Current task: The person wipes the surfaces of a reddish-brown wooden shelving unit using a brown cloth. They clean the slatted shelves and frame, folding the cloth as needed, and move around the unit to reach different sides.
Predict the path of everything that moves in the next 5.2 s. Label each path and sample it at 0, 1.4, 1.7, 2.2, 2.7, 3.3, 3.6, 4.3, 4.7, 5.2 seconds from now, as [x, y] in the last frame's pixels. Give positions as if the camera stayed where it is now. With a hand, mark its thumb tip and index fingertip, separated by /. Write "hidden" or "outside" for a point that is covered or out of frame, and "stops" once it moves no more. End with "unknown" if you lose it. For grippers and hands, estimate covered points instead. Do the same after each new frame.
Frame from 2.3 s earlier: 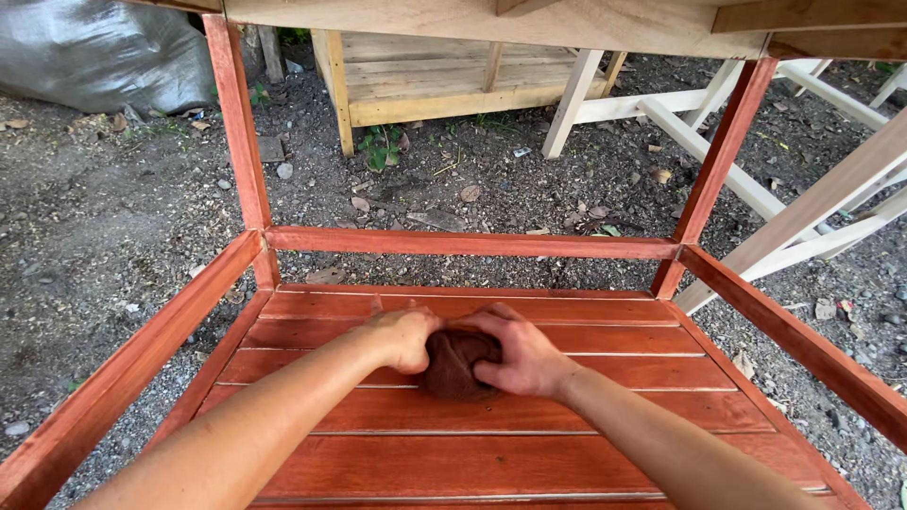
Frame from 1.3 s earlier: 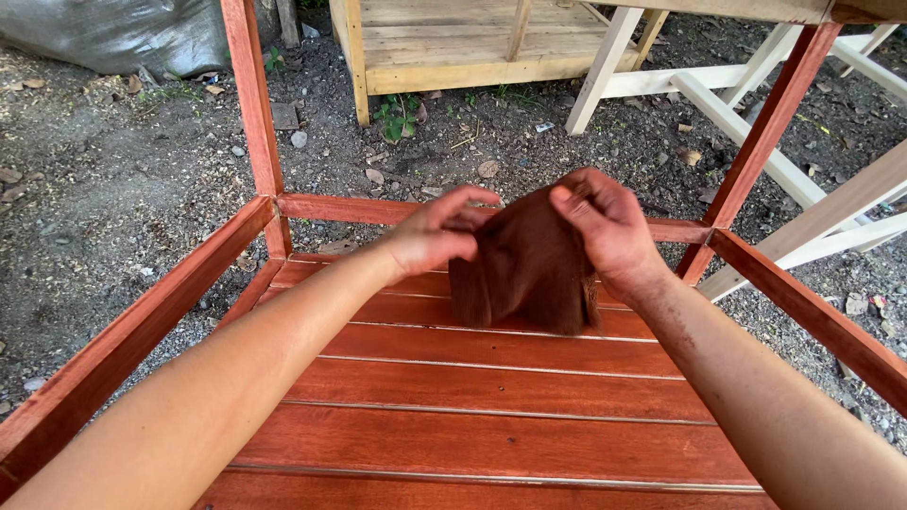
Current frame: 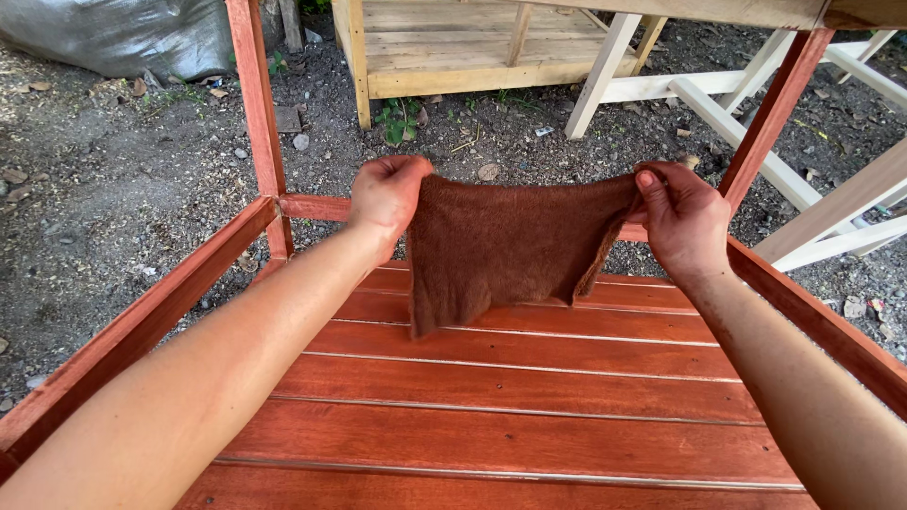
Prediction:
brown cloth: [507, 244] [501, 344] [500, 369] [504, 364] [502, 361] [498, 368] [496, 356] [496, 360] [495, 355] [518, 195]
left hand: [425, 164]/[430, 175] [392, 405]/[395, 397] [434, 357]/[409, 357] [436, 310]/[427, 297] [421, 305]/[418, 293] [416, 322]/[407, 297] [426, 278]/[420, 263] [414, 320]/[410, 295] [419, 304]/[415, 280] [418, 182]/[407, 168]
right hand: [640, 178]/[638, 173] [643, 344]/[623, 317] [607, 323]/[602, 334] [559, 307]/[560, 290] [575, 281]/[555, 271] [538, 296]/[541, 284] [548, 274]/[543, 268] [543, 295]/[535, 274] [550, 287]/[546, 280] [648, 170]/[650, 160]

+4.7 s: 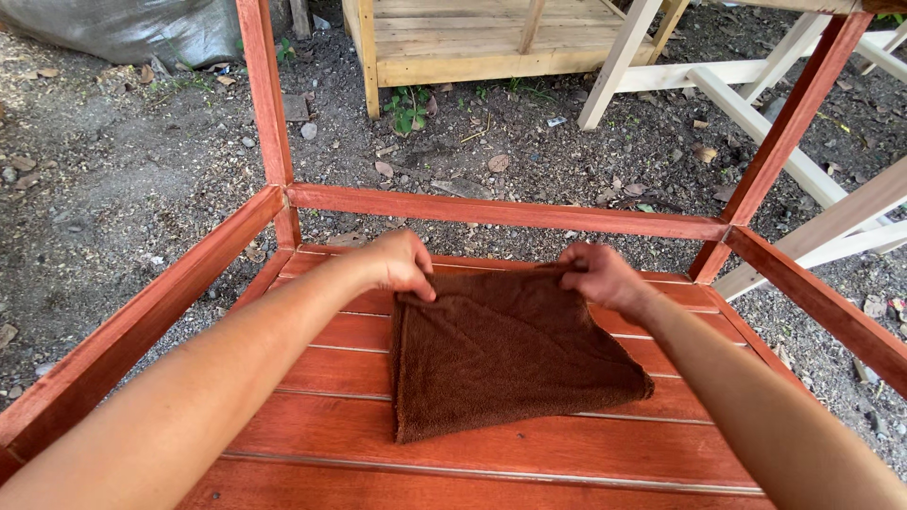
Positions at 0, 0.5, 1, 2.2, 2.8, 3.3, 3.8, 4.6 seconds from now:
brown cloth: [507, 351] [537, 189] [542, 182] [521, 301] [511, 306] [516, 306] [549, 294] [525, 204]
left hand: [430, 298]/[427, 274] [434, 174]/[422, 160] [438, 185]/[432, 140] [435, 273]/[430, 244] [507, 316]/[498, 296] [492, 336]/[501, 319] [489, 276]/[505, 266] [503, 211]/[471, 184]
right hand: [564, 283]/[560, 276] [673, 165]/[675, 154] [680, 175]/[689, 169] [594, 285]/[588, 261] [518, 301]/[510, 289] [507, 292]/[510, 280] [524, 245]/[514, 239] [561, 207]/[560, 208]

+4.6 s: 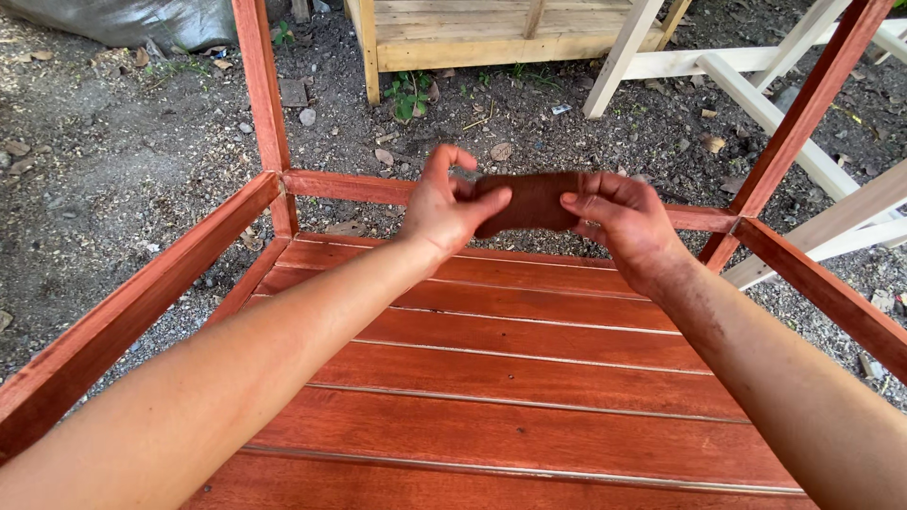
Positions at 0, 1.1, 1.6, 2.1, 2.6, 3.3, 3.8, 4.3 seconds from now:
brown cloth: [529, 201] [496, 297] [400, 268] [551, 278] [684, 288] [398, 283] [482, 284] [748, 316]
left hand: [506, 207]/[474, 179] [441, 282]/[431, 265] [358, 214]/[348, 203] [363, 241]/[353, 224] [389, 287]/[386, 257] [392, 247]/[388, 228] [377, 264]/[375, 244] [394, 283]/[386, 250]
right hand: [565, 204]/[565, 205] [488, 340]/[506, 265] [355, 299]/[376, 252] [290, 303]/[291, 263] [663, 307]/[659, 286] [330, 316]/[339, 276] [485, 318]/[476, 296] [721, 327]/[733, 305]

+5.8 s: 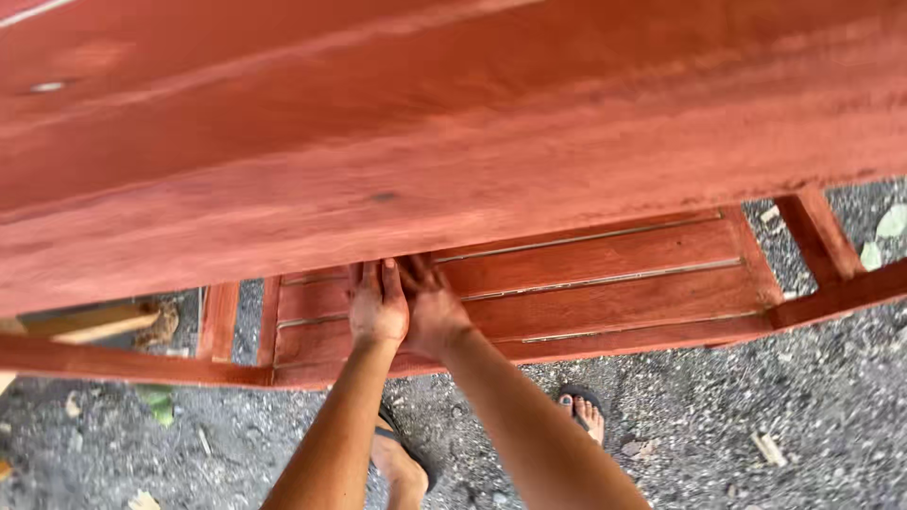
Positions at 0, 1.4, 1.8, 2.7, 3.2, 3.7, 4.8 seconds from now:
brown cloth: hidden [405, 283] [703, 233] [599, 268] [672, 240] [667, 242] hidden
left hand: [395, 259]/[382, 243] [361, 340]/[340, 316] [420, 340]/[391, 314] [424, 320]/[405, 295] [492, 316]/[471, 283] [388, 335]/[367, 302] [328, 333]/[296, 296]
right hand: [410, 317]/[405, 274] [427, 340]/[409, 311] [661, 274]/[677, 232] [604, 318]/[595, 295] [652, 268]/[694, 203] [633, 274]/[681, 214] [533, 248]/[558, 229]

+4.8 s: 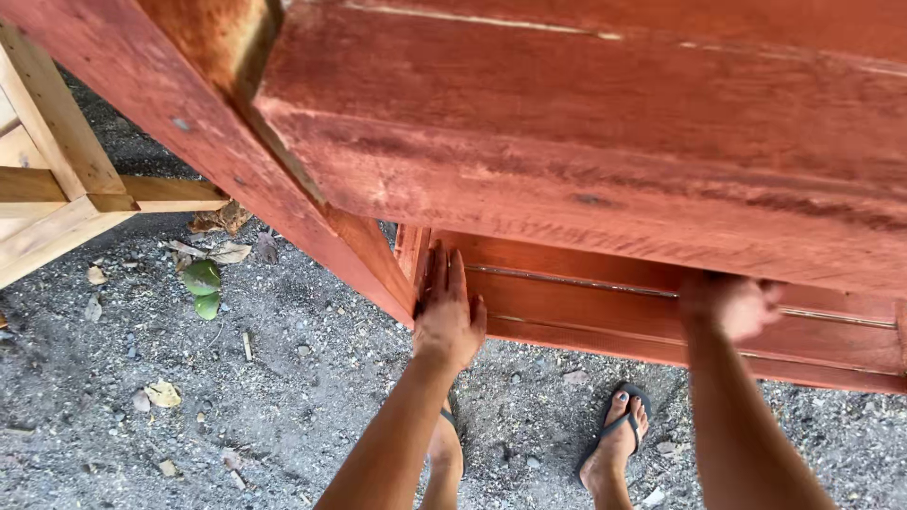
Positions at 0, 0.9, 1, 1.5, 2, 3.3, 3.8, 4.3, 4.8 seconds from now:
brown cloth: hidden hidden [827, 311] [428, 255] [674, 327] [527, 254] stops
left hand: [476, 302]/[448, 251] [463, 306]/[436, 253] [462, 308]/[439, 259] [431, 287]/[434, 261] [459, 338]/[453, 313] [498, 302]/[485, 299] [485, 320]/[498, 308] [471, 312]/[466, 284] [476, 318]/[473, 302]
right hand: [692, 270]/[723, 258] [799, 276]/[850, 266] [785, 286]/[843, 277] [435, 307]/[435, 279] [688, 375]/[651, 339] [561, 279]/[559, 246] [517, 290]/[518, 271] [523, 317]/[520, 301] [523, 320]/[518, 307]

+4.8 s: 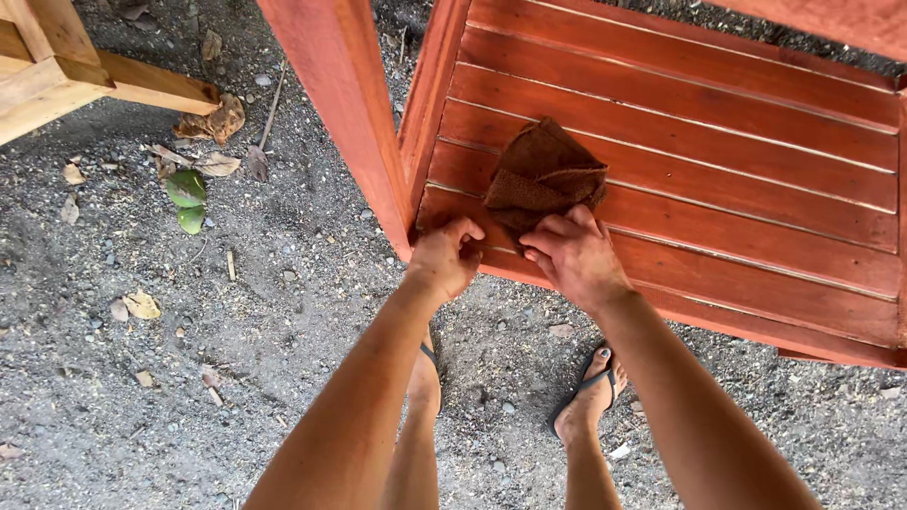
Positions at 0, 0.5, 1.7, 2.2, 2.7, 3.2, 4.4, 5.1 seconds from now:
brown cloth: [544, 180] [542, 176] [540, 172] [546, 176] [539, 177] [547, 180] [527, 179] [575, 206]
left hand: [479, 252]/[477, 236] [481, 247]/[481, 235] [461, 245]/[468, 211] [456, 251]/[456, 199] [452, 242]/[459, 206] [417, 268]/[420, 252] [437, 275]/[439, 254] [578, 258]/[596, 185]
right hand: [528, 257]/[525, 243] [505, 250]/[499, 244] [497, 240]/[498, 237] [534, 249]/[533, 249] [504, 246]/[503, 242] [495, 242]/[495, 239] [496, 241]/[485, 247] [647, 285]/[630, 283]

